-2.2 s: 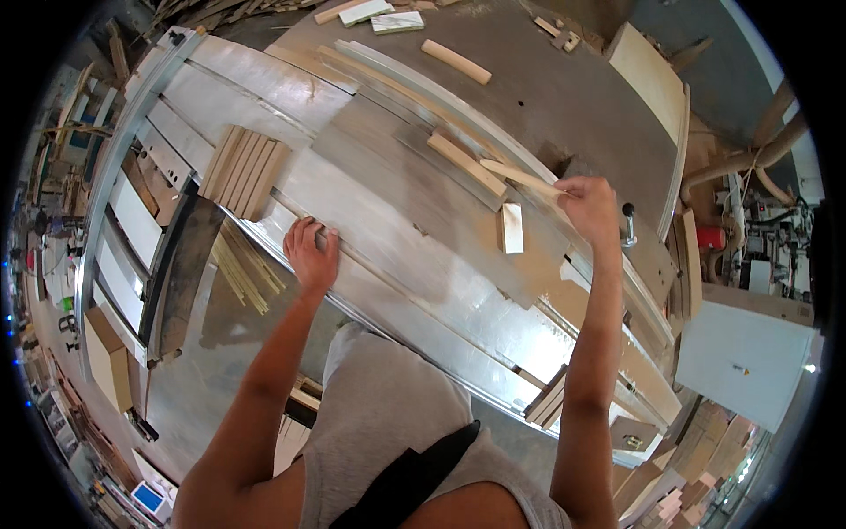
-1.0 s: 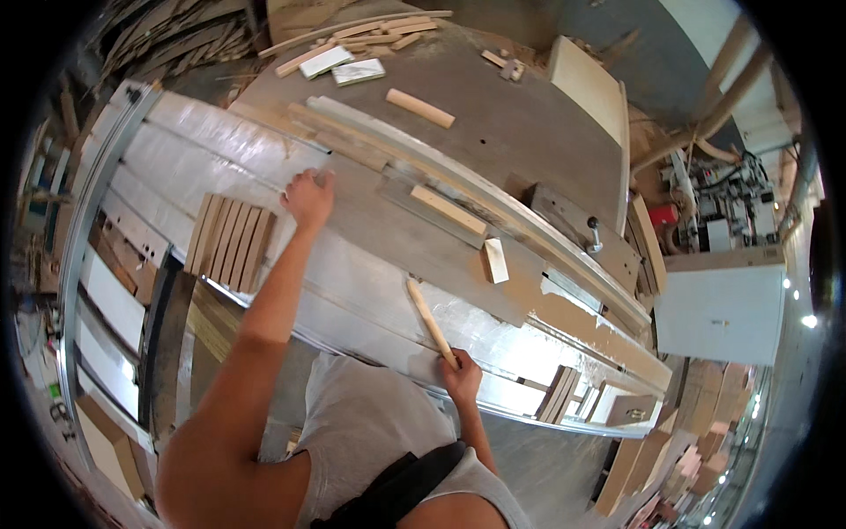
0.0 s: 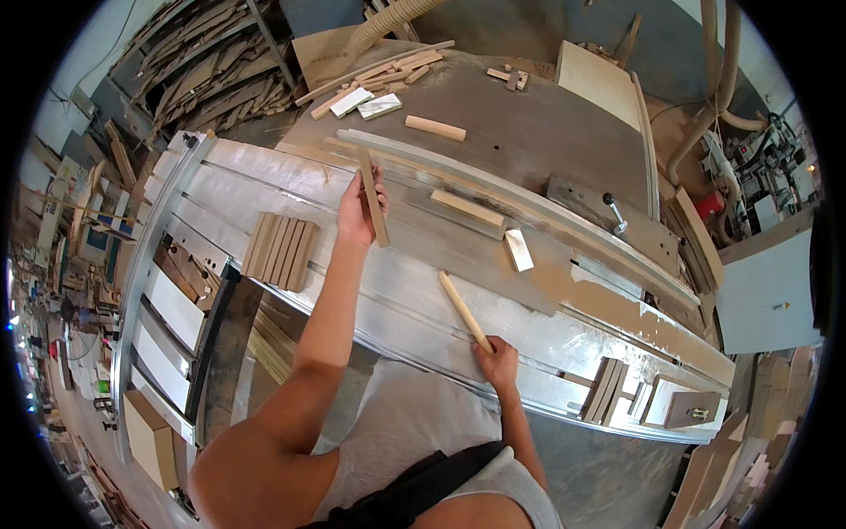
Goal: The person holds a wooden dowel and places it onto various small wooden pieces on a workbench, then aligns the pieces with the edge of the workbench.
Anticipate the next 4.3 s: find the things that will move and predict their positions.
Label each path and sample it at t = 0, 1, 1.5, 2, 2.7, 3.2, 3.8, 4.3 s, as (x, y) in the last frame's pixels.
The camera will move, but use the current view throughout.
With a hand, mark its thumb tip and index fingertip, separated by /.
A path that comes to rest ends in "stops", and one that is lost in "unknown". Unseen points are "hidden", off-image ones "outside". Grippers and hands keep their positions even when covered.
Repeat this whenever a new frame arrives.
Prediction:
pointed light wooden push stick: (465, 311) (522, 348) (565, 289) (570, 284) (565, 291) (561, 273) (577, 284) (581, 265)
short brown wooden strip: (373, 196) (543, 239) (544, 237) (544, 237) (544, 237) (546, 238) (552, 241) (546, 236)
left hand: (358, 170)/(373, 165) (542, 252)/(554, 237) (378, 283)/(367, 269) (355, 300)/(338, 295) stops
right hand: (477, 345)/(485, 343) (530, 383)/(534, 380) (573, 329)/(579, 319) (585, 312)/(587, 301) (575, 325)/(581, 310) (574, 313)/(580, 298) (590, 316)/(594, 303) (603, 293)/(602, 277)

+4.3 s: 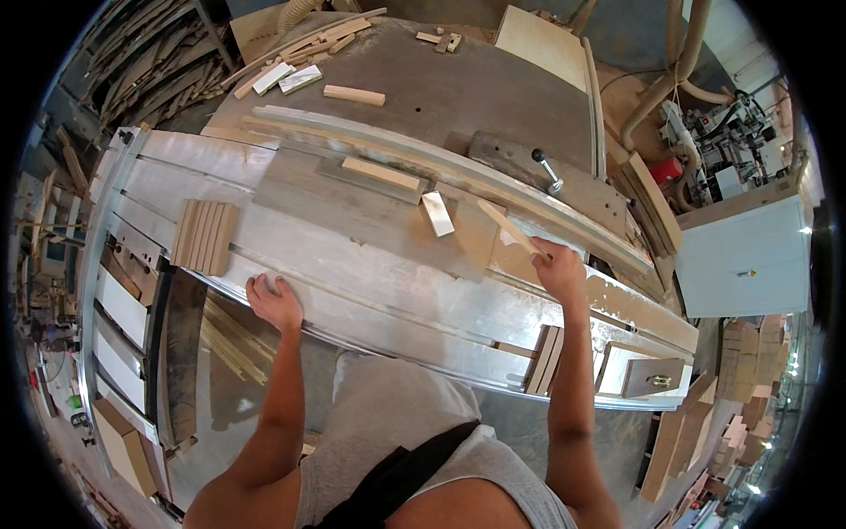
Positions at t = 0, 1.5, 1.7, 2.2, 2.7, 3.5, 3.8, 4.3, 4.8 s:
pointed light wooden push stick: (509, 227) (423, 168) (397, 161) (328, 152) (402, 305) (414, 302) (416, 299) (414, 299) (454, 287)
short brown wooden strip: (469, 198) (374, 157) (344, 155) (292, 143) (301, 146) (287, 142) (211, 191) (181, 228) hidden
left hand: (277, 279)/(261, 276) (285, 287)/(268, 281) (287, 288)/(270, 281) (293, 287)/(277, 280) (286, 223)/(275, 207) (298, 155)/(295, 143) (222, 192)/(217, 189) (203, 228)/(180, 218) (197, 223)/(173, 218)
right hand: (535, 257)/(535, 240) (467, 169)/(456, 163) (438, 164)/(428, 157) (356, 164)/(354, 152) (416, 342)/(425, 327) (421, 339)/(430, 331) (424, 338)/(433, 329) (422, 337)/(431, 330) (447, 338)/(460, 336)

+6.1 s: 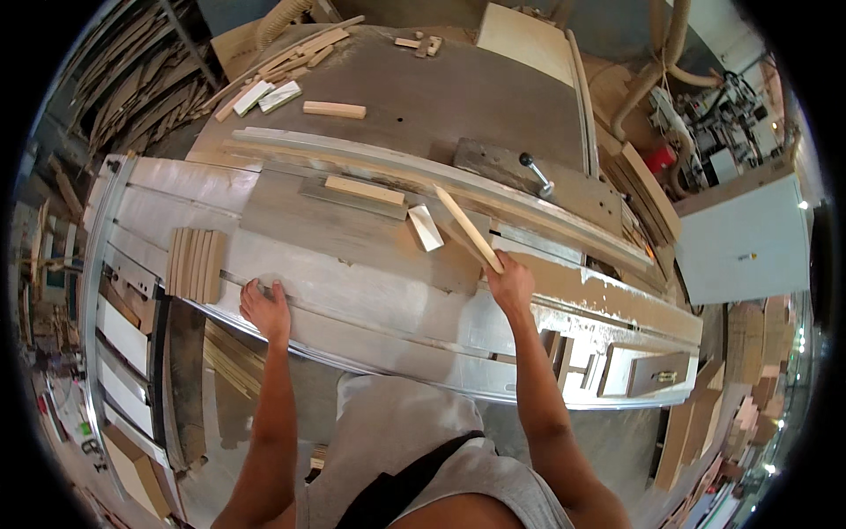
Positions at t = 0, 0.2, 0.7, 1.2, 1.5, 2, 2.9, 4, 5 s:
pointed light wooden push stick: (468, 227) (453, 203) (496, 272) (490, 263) (487, 251) (487, 249) (500, 222) (430, 189) (345, 168)
short brown wooden strip: (463, 233) (453, 217) (458, 224) (458, 224) (457, 220) (464, 210) (443, 202) (374, 181) (300, 170)
right hand: (490, 266)/(496, 253) (481, 241)/(487, 226) (510, 310)/(517, 303) (509, 298)/(515, 287) (506, 289)/(512, 279) (511, 281)/(513, 271) (542, 240)/(536, 227) (476, 190)/(467, 181) (379, 167)/(373, 163)

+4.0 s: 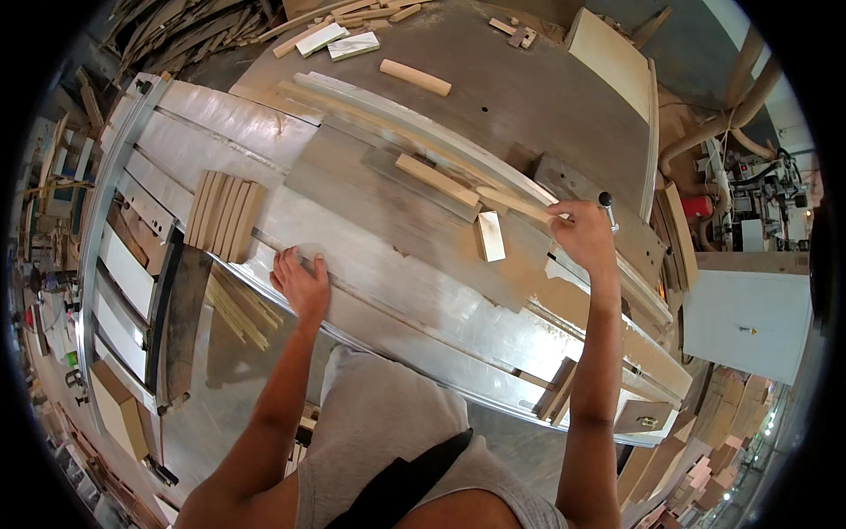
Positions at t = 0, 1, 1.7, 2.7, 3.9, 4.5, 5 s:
pointed light wooden push stick: (513, 204) (426, 152) (434, 294) (432, 307) (535, 283) (552, 267) (542, 242)
short brown wooden strip: (456, 177) (371, 138) (336, 125) (349, 148) (532, 231) (523, 221) (503, 209)
left hand: (318, 258)/(294, 248) (325, 258)/(300, 248) (321, 209)/(308, 199) (362, 148)/(355, 137) (385, 241)/(379, 221) (309, 267)/(291, 259) (311, 270)/(292, 262)
right hand: (559, 222)/(552, 209) (466, 164)/(459, 156) (444, 331)/(457, 316) (439, 348)/(447, 342) (533, 325)/(542, 313) (570, 306)/(570, 292) (574, 273)/(574, 262)

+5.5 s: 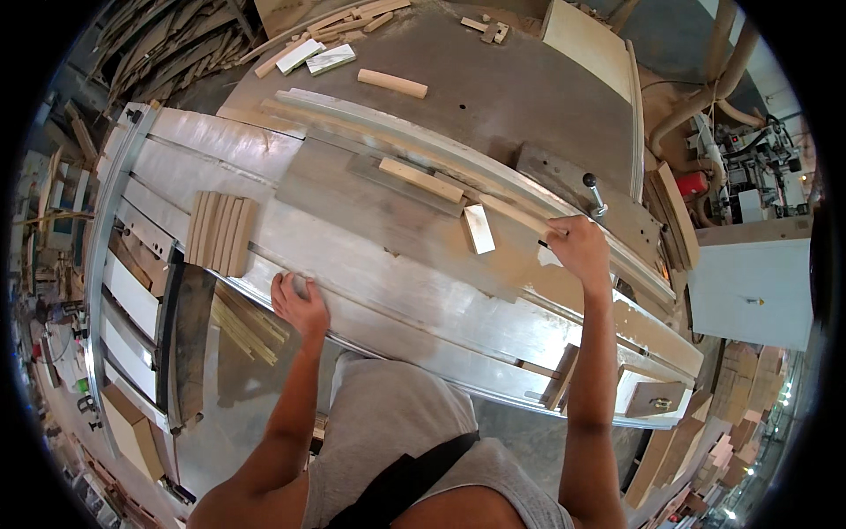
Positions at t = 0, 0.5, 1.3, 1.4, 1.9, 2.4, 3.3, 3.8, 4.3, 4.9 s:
pointed light wooden push stick: (516, 216) (471, 183) (357, 166) (369, 202) (424, 302) (425, 303) (429, 298) (456, 296) (575, 360) (511, 234)
short brown wooden strip: (460, 186) (408, 161) (315, 134) (315, 134) (315, 134) (324, 136) (197, 230) hidden hidden hidden
short brown wooden strip: (558, 376) (558, 376) (558, 376) (558, 376) (558, 376) (558, 376) (558, 376) (558, 376) (559, 373) (505, 250)
left hand: (309, 281)/(291, 273) (312, 284)/(294, 276) (320, 284)/(301, 276) (320, 283)/(301, 274) (320, 163)/(319, 140) (332, 147)/(330, 132) (224, 223)/(217, 216) (225, 221)/(207, 208) (266, 238)/(237, 223) (328, 273)/(311, 259)
right hand: (556, 235)/(552, 224) (519, 195)/(515, 186) (385, 196)/(388, 181) (396, 239)/(401, 219) (433, 347)/(442, 332) (435, 344)/(444, 334) (436, 337)/(444, 332) (458, 344)/(466, 349) (554, 386)/(563, 388) (524, 280)/(529, 276)

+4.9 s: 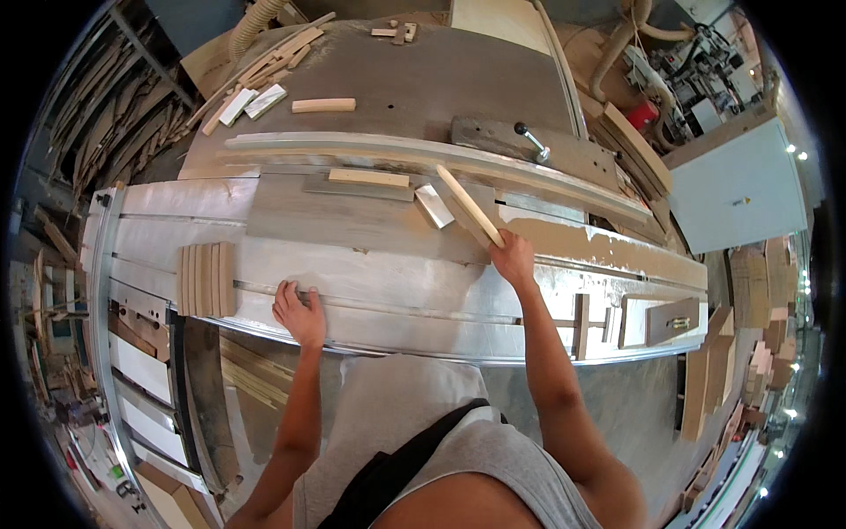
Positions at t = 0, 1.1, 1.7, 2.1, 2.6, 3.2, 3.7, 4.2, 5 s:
pointed light wooden push stick: (468, 205) (501, 224) (499, 230) (512, 211) (506, 195) (470, 184) (434, 170) (403, 162) (336, 235)
short brown wooden strip: (467, 221) (472, 193) (471, 184) (464, 183) (452, 178) (413, 172) (377, 167) (346, 165) (271, 168)
right hand: (494, 243)/(498, 238) (513, 258)/(520, 253) (517, 262)/(520, 254) (539, 243)/(538, 226) (545, 208)/(536, 197) (515, 194)/(505, 182) (483, 167)/(470, 160) (446, 158)/(434, 150) (375, 258)/(374, 241)

